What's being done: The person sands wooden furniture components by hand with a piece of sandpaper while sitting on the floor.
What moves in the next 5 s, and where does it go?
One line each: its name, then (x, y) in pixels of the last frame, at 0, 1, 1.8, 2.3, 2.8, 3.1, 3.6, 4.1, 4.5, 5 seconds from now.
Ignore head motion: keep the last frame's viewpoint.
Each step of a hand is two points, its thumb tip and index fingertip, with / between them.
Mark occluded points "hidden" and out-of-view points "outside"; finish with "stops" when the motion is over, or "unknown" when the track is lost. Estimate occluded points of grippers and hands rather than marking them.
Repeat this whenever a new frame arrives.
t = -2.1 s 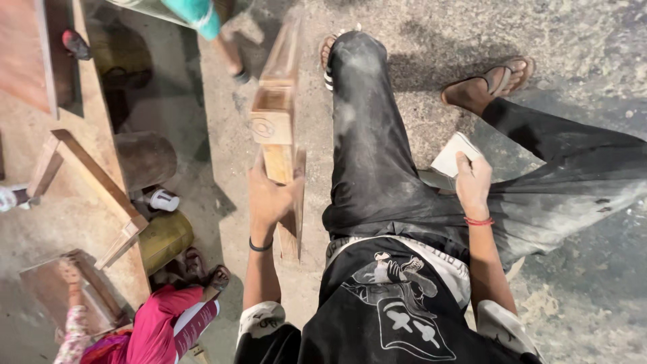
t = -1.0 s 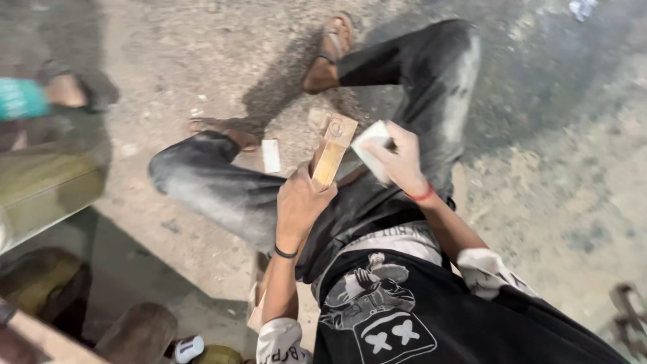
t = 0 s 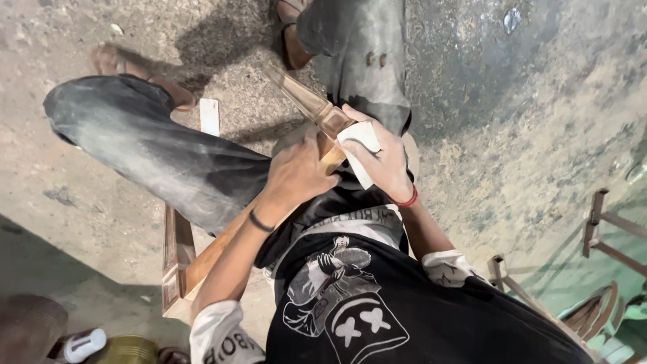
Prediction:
wooden two-legged furniture frame: (283, 197) (289, 212) (287, 197) (292, 202) (287, 204) (296, 201) (301, 205) stops
white folded sandpaper: (358, 148) (337, 140) (312, 129) (305, 127) (278, 115) (292, 119) (308, 127) (317, 127) (329, 133) (334, 121)
left hand: (332, 179)/(310, 136) (321, 164)/(292, 131) (309, 156)/(285, 126) (313, 159)/(278, 119) (310, 153)/(285, 133) (318, 152)/(274, 120) (315, 134)/(303, 103) (327, 160)/(299, 124) (326, 159)/(297, 115) (323, 161)/(288, 124)
right hand: (348, 144)/(349, 122) (323, 132)/(330, 99) (319, 152)/(300, 108) (315, 146)/(289, 113) (293, 142)/(270, 108) (306, 145)/(282, 112) (314, 147)/(295, 114) (326, 158)/(308, 124) (337, 152)/(316, 120) (343, 150)/(330, 114)

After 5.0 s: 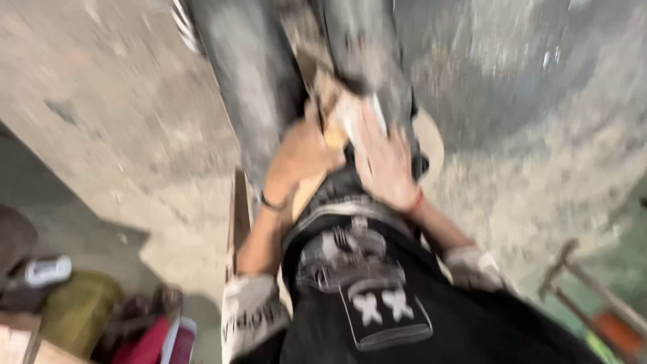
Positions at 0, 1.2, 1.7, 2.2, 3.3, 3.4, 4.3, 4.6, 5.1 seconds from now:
wooden two-legged furniture frame: (306, 194) (305, 186) (307, 198) (306, 193) (307, 194) (308, 194) (266, 215) (265, 206) (266, 209)
white folded sandpaper: (361, 117) (341, 111) (357, 128) (352, 106) (346, 106) (346, 117) (368, 100) (361, 100) (347, 124)
left hand: (338, 153)/(311, 110) (343, 143)/(327, 107) (337, 156)/(315, 114) (336, 155)/(316, 116) (343, 154)/(326, 116) (346, 155)/(332, 118) (343, 150)/(314, 113) (345, 156)/(337, 93) (340, 147)/(324, 82)
right hand: (361, 147)/(360, 110) (350, 141)/(337, 120) (362, 147)/(345, 124) (362, 136)/(346, 110) (357, 141)/(342, 117) (353, 147)/(338, 124) (364, 125)/(370, 83) (357, 128)/(362, 87) (347, 155)/(335, 132)

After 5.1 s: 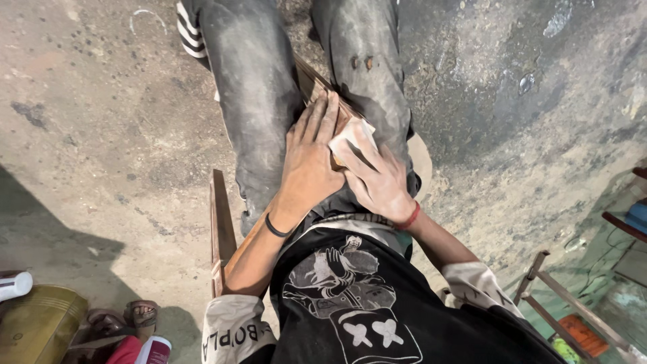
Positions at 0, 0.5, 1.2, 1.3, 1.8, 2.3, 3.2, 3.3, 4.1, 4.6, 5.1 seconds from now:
wooden two-legged furniture frame: (265, 224) (302, 222) (327, 196) (327, 197) (320, 200) (320, 201) (324, 198) (323, 199) (323, 195) (328, 191) (329, 201)
white folded sandpaper: (351, 139) (351, 129) (394, 121) (379, 132) (381, 159) (366, 153) (365, 152) (361, 137) (361, 133) (355, 128) (362, 138)
left hand: (342, 161)/(331, 95) (347, 160)/(332, 95) (352, 115)/(353, 110) (351, 115)/(354, 109) (361, 144)/(353, 110) (355, 143)/(355, 107) (355, 137)/(349, 108) (353, 132)/(346, 107) (344, 124)/(345, 111) (327, 115)/(349, 98) (343, 127)/(356, 108)
right hand: (349, 169)/(339, 146) (354, 163)/(345, 139) (392, 144)/(396, 114) (376, 159)/(379, 131) (372, 158)/(386, 135) (355, 150)/(370, 129) (354, 134)/(373, 138) (351, 120)/(372, 126) (348, 122)/(369, 128) (335, 134)/(360, 138) (358, 134)/(375, 140)

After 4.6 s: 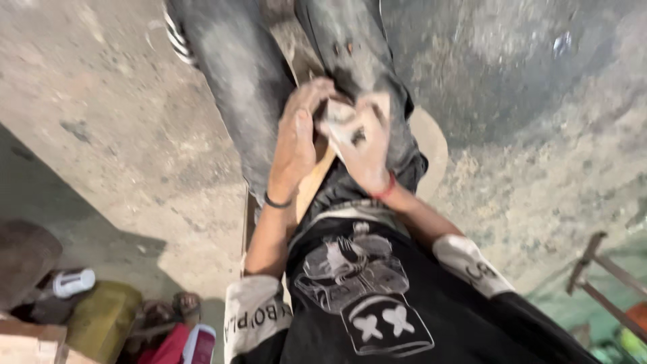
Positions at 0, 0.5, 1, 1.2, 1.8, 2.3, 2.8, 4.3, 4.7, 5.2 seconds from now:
wooden two-legged furniture frame: (313, 182) (315, 191) (306, 190) (306, 193) (303, 190) (300, 184) (304, 184) (315, 185) (311, 182) (311, 181)
white folded sandpaper: (341, 119) (350, 128) (354, 119) (363, 140) (346, 121) (344, 107) (348, 109) (355, 106) (351, 105) (348, 102)
left hand: (301, 109)/(330, 90) (318, 118)/(337, 99) (342, 115)/(328, 91) (351, 128)/(331, 92) (348, 132)/(325, 94) (351, 131)/(327, 86) (353, 130)/(328, 82) (352, 129)/(337, 77) (351, 130)/(336, 76) (350, 128)/(328, 70)
right hand: (322, 127)/(347, 129) (346, 125)/(362, 129) (353, 107)/(368, 108) (353, 117)/(369, 120) (336, 105)/(359, 103) (336, 102)/(358, 98) (338, 100)/(361, 94) stops

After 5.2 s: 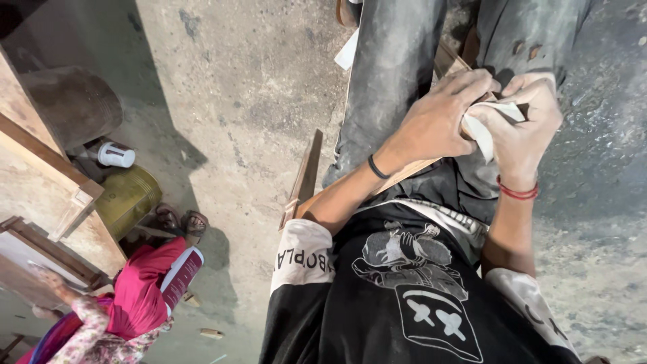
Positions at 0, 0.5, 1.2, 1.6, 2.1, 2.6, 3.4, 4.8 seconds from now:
left hand: (474, 146)/(494, 82) (474, 148)/(497, 86) (477, 146)/(495, 86) (472, 154)/(497, 90) (468, 146)/(501, 85) (476, 147)/(508, 87) (473, 142)/(507, 83) (470, 136)/(501, 79)
right hand: (480, 114)/(506, 119) (480, 120)/(506, 122) (475, 110)/(501, 112) (468, 114)/(500, 117) (465, 105)/(499, 106) (467, 112)/(502, 113) (477, 104)/(509, 108) (488, 105)/(516, 106)

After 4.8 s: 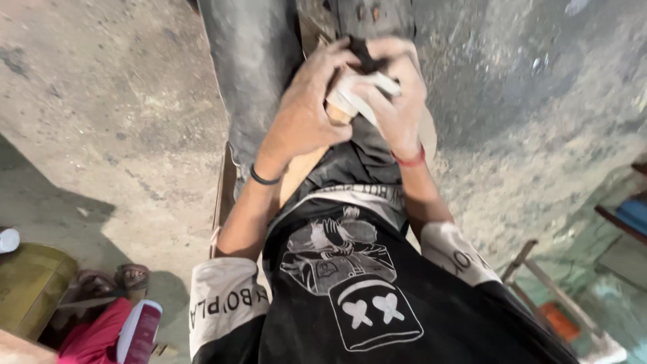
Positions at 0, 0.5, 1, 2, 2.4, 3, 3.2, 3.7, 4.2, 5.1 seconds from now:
wooden two-legged furniture frame: (300, 170) (299, 174) (295, 168) (315, 156) (318, 146) (325, 131) (328, 130) (307, 114) (403, 127) (360, 128)
white folded sandpaper: (366, 95) (371, 101) (371, 99) (403, 93) (377, 128) (337, 162) (344, 173) (311, 205) (324, 186) (373, 166)
left hand: (349, 123)/(354, 61) (349, 125)/(353, 53) (348, 119)/(350, 42) (360, 57)/(356, 51) (367, 106)/(355, 51) (334, 135)/(306, 96) (337, 149)/(288, 114) (399, 195)/(350, 146) (478, 157)/(505, 123) (178, 141)/(183, 129)
right hand: (354, 86)/(378, 81) (358, 89)/(376, 76) (364, 85)/(377, 64) (416, 89)/(425, 86) (391, 99)/(386, 89) (319, 126)/(324, 116) (316, 146)/(315, 121) (274, 201)/(265, 138) (303, 162)/(313, 139) (375, 132)/(365, 120)

